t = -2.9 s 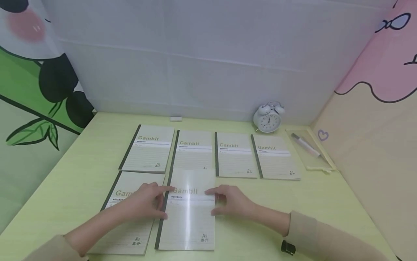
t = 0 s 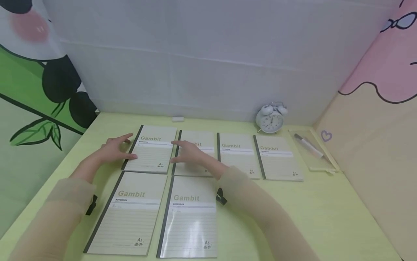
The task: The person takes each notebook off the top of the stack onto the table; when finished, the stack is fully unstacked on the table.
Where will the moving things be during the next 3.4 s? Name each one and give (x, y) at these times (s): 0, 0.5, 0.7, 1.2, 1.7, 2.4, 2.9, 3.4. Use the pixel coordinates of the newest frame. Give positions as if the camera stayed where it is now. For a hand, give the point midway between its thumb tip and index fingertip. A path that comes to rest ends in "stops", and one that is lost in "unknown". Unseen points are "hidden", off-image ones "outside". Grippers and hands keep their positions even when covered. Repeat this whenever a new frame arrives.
beige Gambit notebook with black spine: (150, 148) (151, 148) (151, 148) (152, 147) (156, 143) (172, 130) (192, 127) (217, 132)
left hand: (131, 144) (132, 146) (133, 146) (133, 143) (138, 136) (151, 124) (168, 122) (192, 128)
right hand: (165, 151) (163, 153) (163, 154) (164, 153) (168, 145) (185, 131) (205, 126) (229, 130)

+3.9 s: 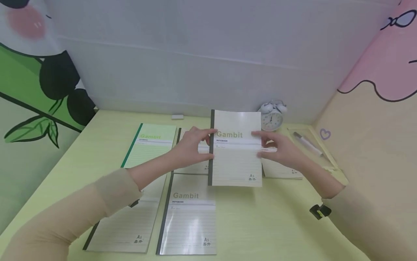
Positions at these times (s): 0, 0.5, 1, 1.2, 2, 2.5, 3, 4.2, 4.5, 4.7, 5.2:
beige Gambit notebook with black spine: (235, 147) (254, 172) (256, 196) (258, 202) (257, 209) stops
left hand: (210, 143) (229, 168) (230, 189) (230, 195) (229, 203) (220, 182) (191, 152) (142, 139) (139, 144) stops
right hand: (248, 144) (264, 163) (264, 183) (265, 188) (261, 196) (256, 180) (235, 158) (180, 136) (173, 144) (171, 147) (171, 149)

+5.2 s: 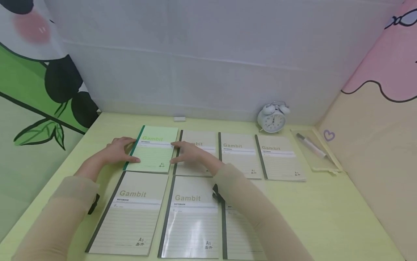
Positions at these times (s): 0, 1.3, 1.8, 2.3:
green Gambit notebook: (152, 149) (158, 139) (172, 128) (192, 122)
left hand: (134, 149) (138, 134) (148, 123) (166, 118)
right hand: (166, 152) (174, 136) (186, 127) (206, 119)

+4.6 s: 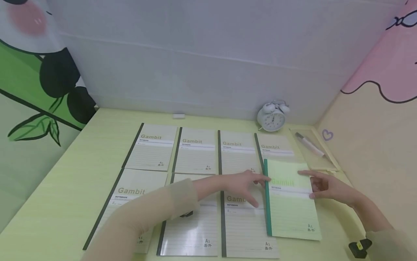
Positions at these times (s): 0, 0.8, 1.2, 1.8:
green Gambit notebook: (291, 199) (300, 213) (301, 217) (300, 217)
right hand: (298, 183) (302, 196) (302, 200) (299, 191)

